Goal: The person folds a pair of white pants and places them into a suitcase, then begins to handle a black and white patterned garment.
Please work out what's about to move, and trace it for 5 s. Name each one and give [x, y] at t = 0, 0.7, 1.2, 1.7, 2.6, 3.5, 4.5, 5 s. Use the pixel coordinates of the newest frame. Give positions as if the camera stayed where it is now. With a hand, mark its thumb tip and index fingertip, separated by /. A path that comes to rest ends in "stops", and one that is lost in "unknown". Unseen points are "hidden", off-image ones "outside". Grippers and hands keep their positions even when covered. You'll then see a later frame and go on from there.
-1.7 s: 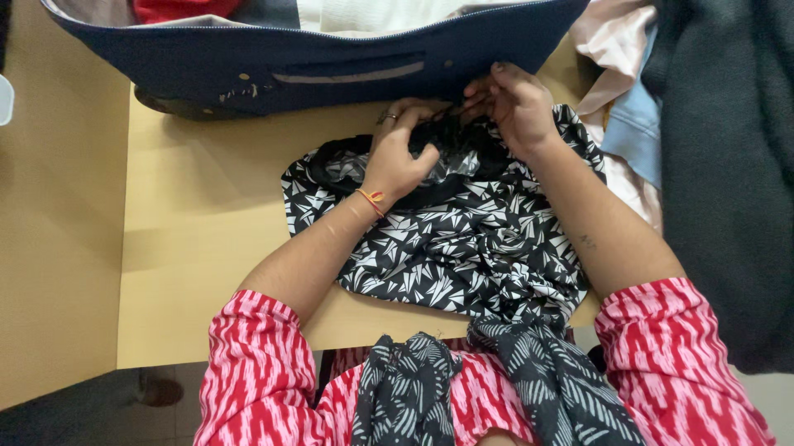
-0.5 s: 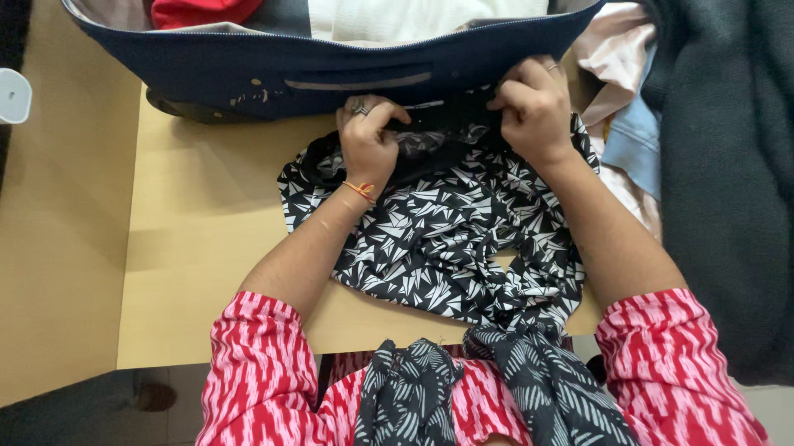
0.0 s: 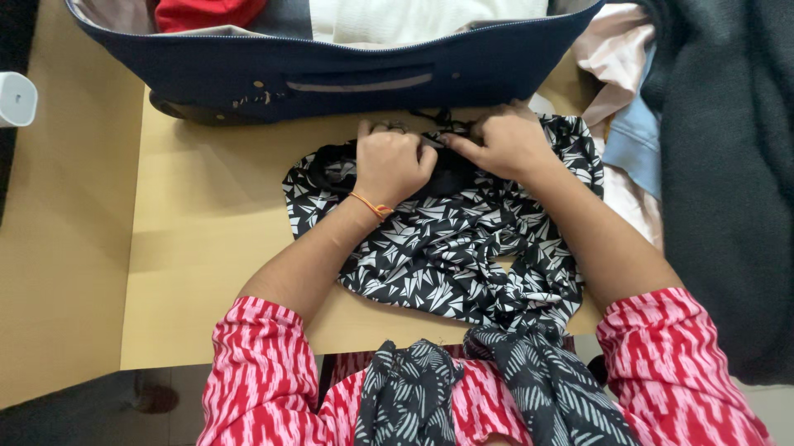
left hand: [427, 148]/[413, 153] [433, 152]/[427, 137] [430, 144]/[437, 109] [423, 138]/[430, 119] [432, 135]/[425, 122] [427, 137]/[425, 120] [431, 141]/[425, 140] [409, 119]/[406, 120]
right hand: [448, 144]/[485, 144] [447, 157]/[448, 141] [442, 153]/[434, 135] [440, 146]/[445, 124] [450, 136]/[444, 121] [437, 140]/[440, 110] [439, 142]/[438, 132] [439, 152]/[441, 142]

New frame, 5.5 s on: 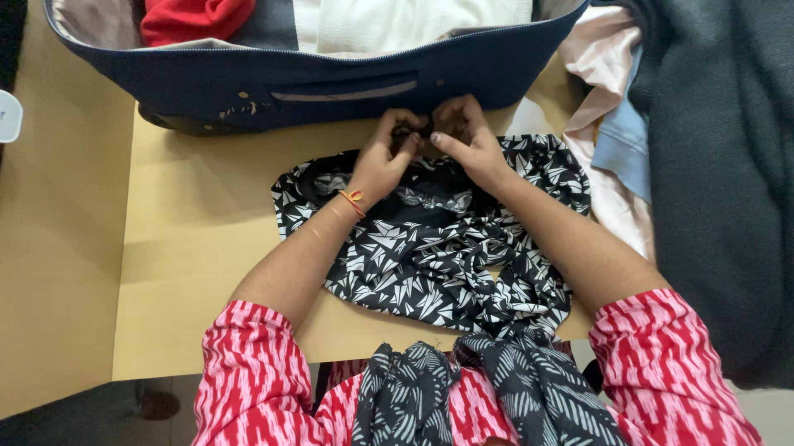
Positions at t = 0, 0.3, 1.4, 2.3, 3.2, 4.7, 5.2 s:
left hand: [414, 138]/[414, 125] [416, 138]/[418, 128] [429, 140]/[427, 131] [426, 141]/[416, 128] [404, 135]/[411, 124] [404, 138]/[403, 124] [432, 167]/[424, 168]
right hand: [437, 141]/[442, 120] [429, 149]/[429, 131] [444, 131]/[450, 125] [506, 75]/[495, 93] [477, 122]/[472, 119] [470, 142]/[473, 128] [471, 120]/[466, 127]

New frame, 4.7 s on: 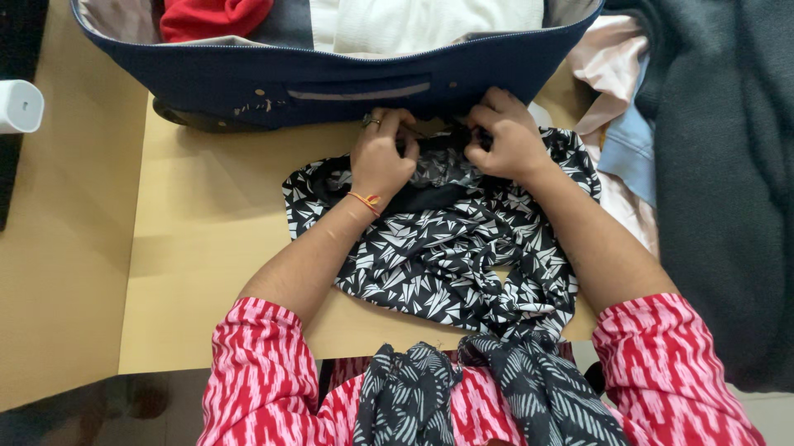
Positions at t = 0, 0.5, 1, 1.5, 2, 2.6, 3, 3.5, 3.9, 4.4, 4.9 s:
left hand: [409, 137]/[409, 123] [436, 167]/[428, 168] [432, 142]/[444, 131] [433, 154]/[445, 148] [431, 155]/[437, 152] [428, 142]/[426, 131] [432, 138]/[424, 136] [441, 147]/[432, 141] [442, 149]/[430, 141] [427, 135]/[426, 125] [426, 143]/[430, 132]
right hand: [475, 143]/[478, 129] [477, 121]/[472, 128] [454, 130]/[441, 117] [451, 130]/[446, 121] [447, 135]/[445, 125] [444, 143]/[438, 133] [445, 143]/[441, 135] [452, 132]/[451, 119] [448, 132]/[449, 128] [433, 139]/[434, 133] [438, 145]/[438, 145]

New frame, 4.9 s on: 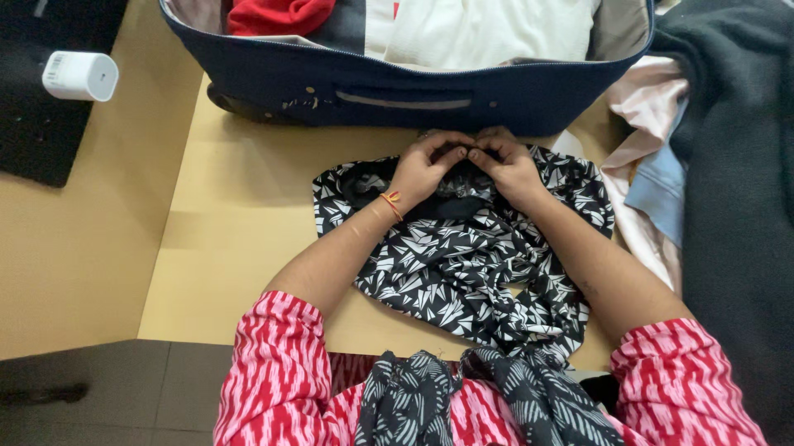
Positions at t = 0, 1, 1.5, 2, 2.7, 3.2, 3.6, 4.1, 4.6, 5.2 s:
left hand: [462, 152]/[468, 142] [453, 156]/[455, 152] [444, 149]/[449, 143] [434, 151]/[438, 148] [429, 143]/[432, 141] [461, 165]/[461, 154] [453, 149]/[448, 136] [440, 146]/[439, 130] [394, 117]/[443, 127] [389, 122]/[414, 111]
right hand: [473, 155]/[473, 155] [459, 166]/[466, 155] [458, 167]/[464, 162] [464, 163]/[468, 157] [493, 133]/[493, 132] [474, 146]/[488, 131] [471, 157]/[476, 136] [551, 106]/[501, 126] [474, 153]/[476, 140] [475, 149]/[477, 137]

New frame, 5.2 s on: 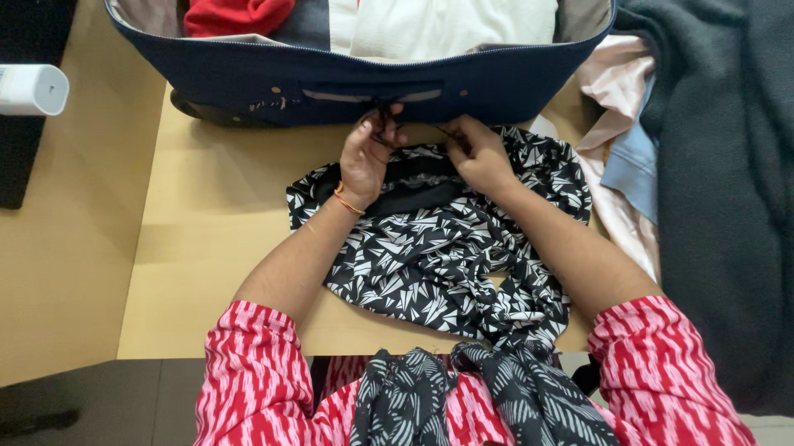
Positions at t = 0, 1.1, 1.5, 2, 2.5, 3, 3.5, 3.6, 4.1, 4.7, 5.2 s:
left hand: [361, 121]/[386, 110] [434, 147]/[430, 144] [438, 147]/[438, 149] [439, 148]/[442, 152] [452, 163]/[435, 170] [441, 154]/[442, 157] [434, 144]/[434, 134] [433, 144]/[432, 134] [438, 148]/[433, 142] [398, 111]/[395, 112] [417, 131]/[411, 109]
right hand: [450, 144]/[451, 132] [441, 146]/[454, 123] [444, 150]/[454, 144] [449, 142]/[457, 139] [461, 127]/[461, 134] [461, 130]/[462, 136] [442, 160]/[447, 148] [441, 161]/[444, 148] [438, 164]/[443, 131] [441, 154]/[449, 155] [476, 116]/[479, 116]

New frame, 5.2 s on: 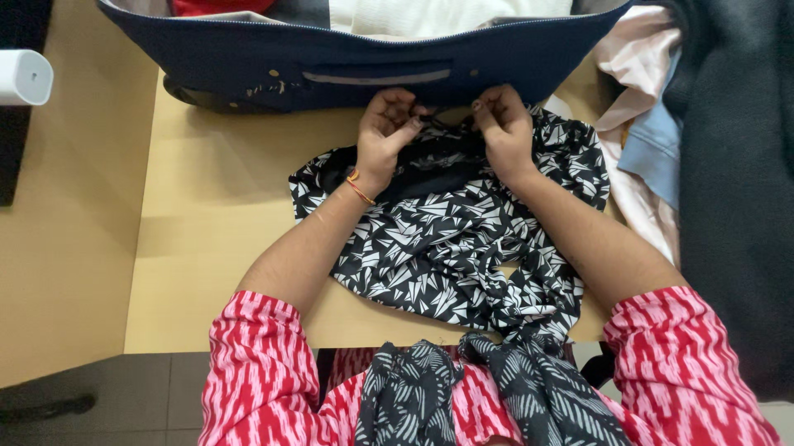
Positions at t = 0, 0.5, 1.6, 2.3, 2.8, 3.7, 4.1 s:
left hand: [418, 120]/[411, 98] [422, 122]/[415, 99] [440, 139]/[431, 117] [429, 134]/[415, 107] [426, 130]/[403, 115] [437, 163]/[451, 136] [438, 146]/[440, 141]
right hand: [478, 105]/[481, 104] [475, 125]/[481, 101] [446, 152]/[445, 124] [440, 151]/[444, 146] [436, 157]/[439, 156] [557, 64]/[548, 56] [480, 134]/[472, 99]

